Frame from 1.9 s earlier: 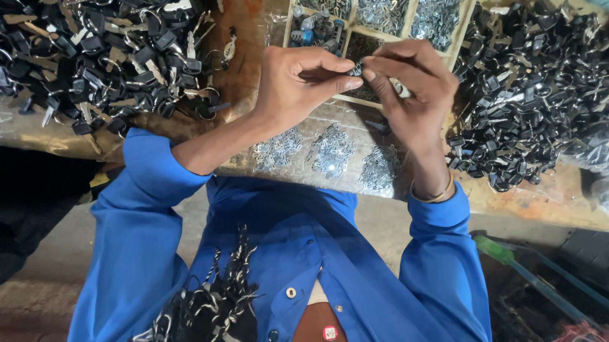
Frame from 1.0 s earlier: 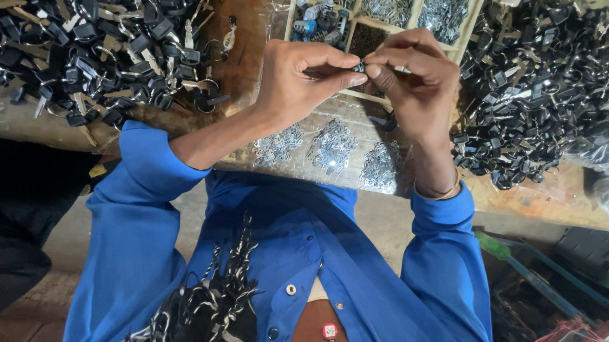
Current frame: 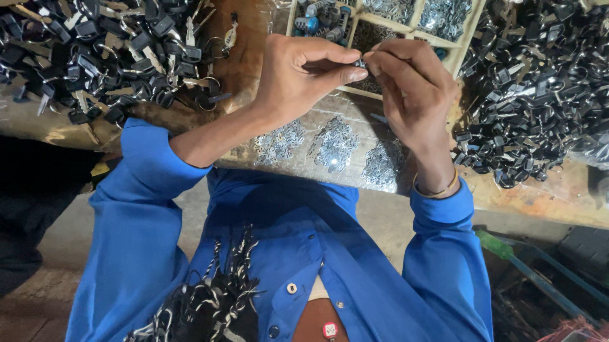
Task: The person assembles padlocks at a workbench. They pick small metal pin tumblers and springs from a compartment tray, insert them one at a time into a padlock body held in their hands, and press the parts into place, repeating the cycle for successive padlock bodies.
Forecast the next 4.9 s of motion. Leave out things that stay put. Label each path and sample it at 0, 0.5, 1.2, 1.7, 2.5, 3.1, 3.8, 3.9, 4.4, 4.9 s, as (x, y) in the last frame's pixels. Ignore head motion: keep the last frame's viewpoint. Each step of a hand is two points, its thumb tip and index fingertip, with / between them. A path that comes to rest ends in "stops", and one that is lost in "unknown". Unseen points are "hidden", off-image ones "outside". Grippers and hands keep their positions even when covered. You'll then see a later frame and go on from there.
left hand: (357, 72)/(356, 55) (357, 76)/(357, 61) (357, 80)/(359, 65) (357, 78)/(358, 65) (351, 78)/(350, 68) stops
right hand: (371, 64)/(374, 56) (397, 65)/(394, 53) (374, 74)/(374, 66) (375, 72)/(375, 63) (391, 59)/(393, 56) (392, 57)/(401, 45) (373, 70)/(371, 62) (373, 72)/(372, 62) (379, 64)/(379, 59) (395, 62)/(391, 47)

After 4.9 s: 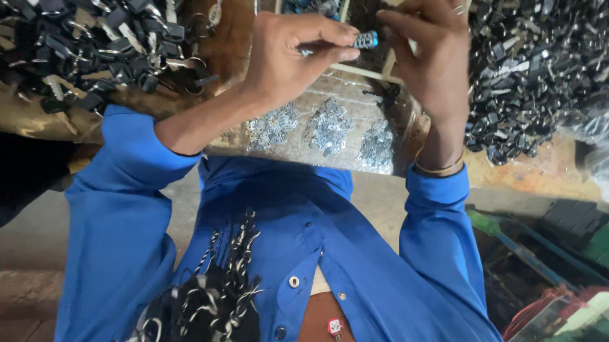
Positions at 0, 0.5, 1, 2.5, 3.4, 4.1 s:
metal lock cylinder with blue cap: (364, 41) (364, 58) (289, 170) (302, 154) (272, 147) (307, 155)
left hand: (349, 52)/(348, 38) (345, 72)/(345, 55) (283, 178)/(280, 159) (294, 165)/(292, 155) (268, 159)/(262, 150) (300, 167)/(299, 155)
right hand: (393, 36)/(389, 20) (377, 125)/(383, 114) (326, 178)/(347, 159) (307, 159)/(315, 155) (297, 163)/(304, 133) (320, 162)/(328, 149)

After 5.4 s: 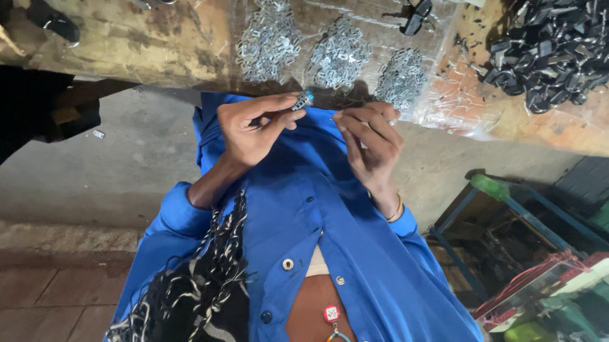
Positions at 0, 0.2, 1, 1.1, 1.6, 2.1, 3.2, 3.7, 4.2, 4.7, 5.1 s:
metal lock cylinder with blue cap: (303, 101) (307, 98) (298, 97) (298, 97) (298, 95) (303, 94) (287, 92) (302, 94) (305, 95) (310, 98) (306, 105)
left hand: (291, 113)/(292, 100) (297, 113)/(296, 98) (286, 111)/(286, 97) (286, 111)/(286, 97) (289, 107)/(289, 93) (293, 108)/(292, 97) (277, 107)/(274, 94) (293, 107)/(291, 93) (296, 108)/(293, 94) (294, 111)/(297, 100) (293, 115)/(295, 103)
right hand: (338, 125)/(339, 120) (324, 112)/(333, 102) (321, 109)/(328, 93) (321, 112)/(331, 91) (317, 106)/(323, 102) (308, 107)/(319, 104) (314, 105)/(310, 98) (325, 101)/(332, 94) (317, 110)/(321, 103) (312, 115)/(325, 103) (357, 100)/(377, 77)

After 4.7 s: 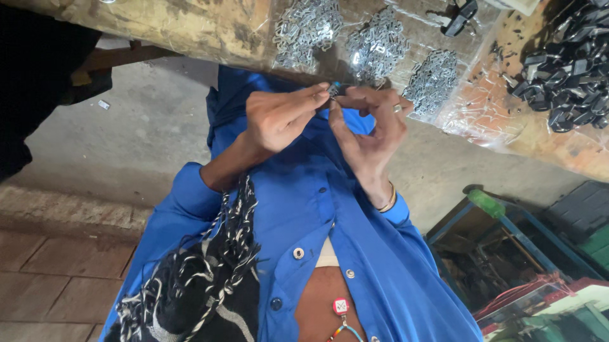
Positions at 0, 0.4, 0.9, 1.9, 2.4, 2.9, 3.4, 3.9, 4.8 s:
metal lock cylinder with blue cap: (334, 91) (329, 98) (326, 91) (325, 113) (324, 105) (362, 187) hidden hidden hidden
black-headed keys on a ring: (459, 18) (459, 18) (459, 18) (459, 18) (395, 107) (389, 170) hidden hidden hidden
black-headed keys on a ring: hidden hidden hidden hidden hidden hidden hidden (500, 80) (448, 16)
left hand: (315, 103)/(321, 92) (314, 106)/(319, 95) (314, 102)/(316, 86) (322, 116)/(330, 101) (322, 108)/(328, 91) (320, 144)/(319, 124) (319, 132)/(321, 107) (407, 2)/outside unknown
right hand: (334, 109)/(349, 98) (380, 99)/(405, 78) (352, 112)/(355, 106) (445, 41)/(476, 7) (374, 109)/(385, 92) (404, 117)/(409, 115) (522, 75)/(550, 59) (533, 80)/(532, 88) (435, 26)/(451, 10)

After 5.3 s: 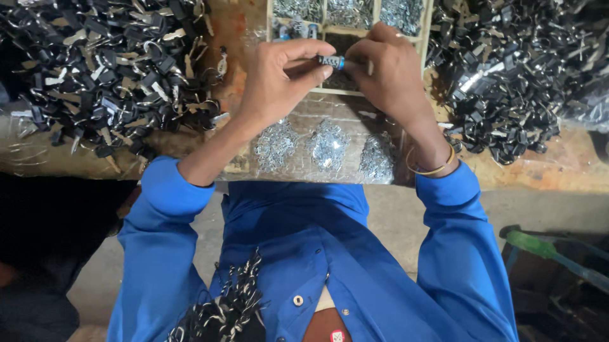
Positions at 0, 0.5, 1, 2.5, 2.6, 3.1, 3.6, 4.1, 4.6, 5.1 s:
left hand: (327, 70)/(331, 49) (331, 74)/(332, 51) (331, 77)/(332, 55) (333, 80)/(331, 64) stops
right hand: (350, 67)/(352, 60) (357, 66)/(359, 57) (354, 65)/(357, 55) (343, 71)/(345, 64) (343, 72)/(346, 64) (350, 74)/(347, 64) (350, 65)/(354, 54) (342, 72)/(341, 67) (337, 73)/(339, 62) (340, 72)/(344, 60)

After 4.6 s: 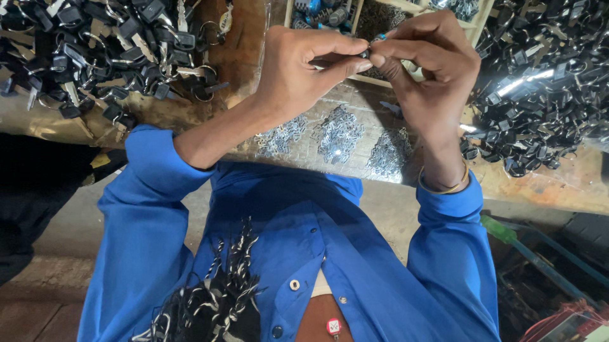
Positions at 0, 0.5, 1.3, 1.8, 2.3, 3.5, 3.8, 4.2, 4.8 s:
right hand: (371, 54)/(378, 43) (375, 54)/(384, 42) (377, 55)/(383, 51) (401, 44)/(409, 43) (402, 46)/(402, 38) (380, 51)/(382, 48) (379, 51)/(379, 49) (380, 52)/(383, 52) (379, 49)/(385, 48)

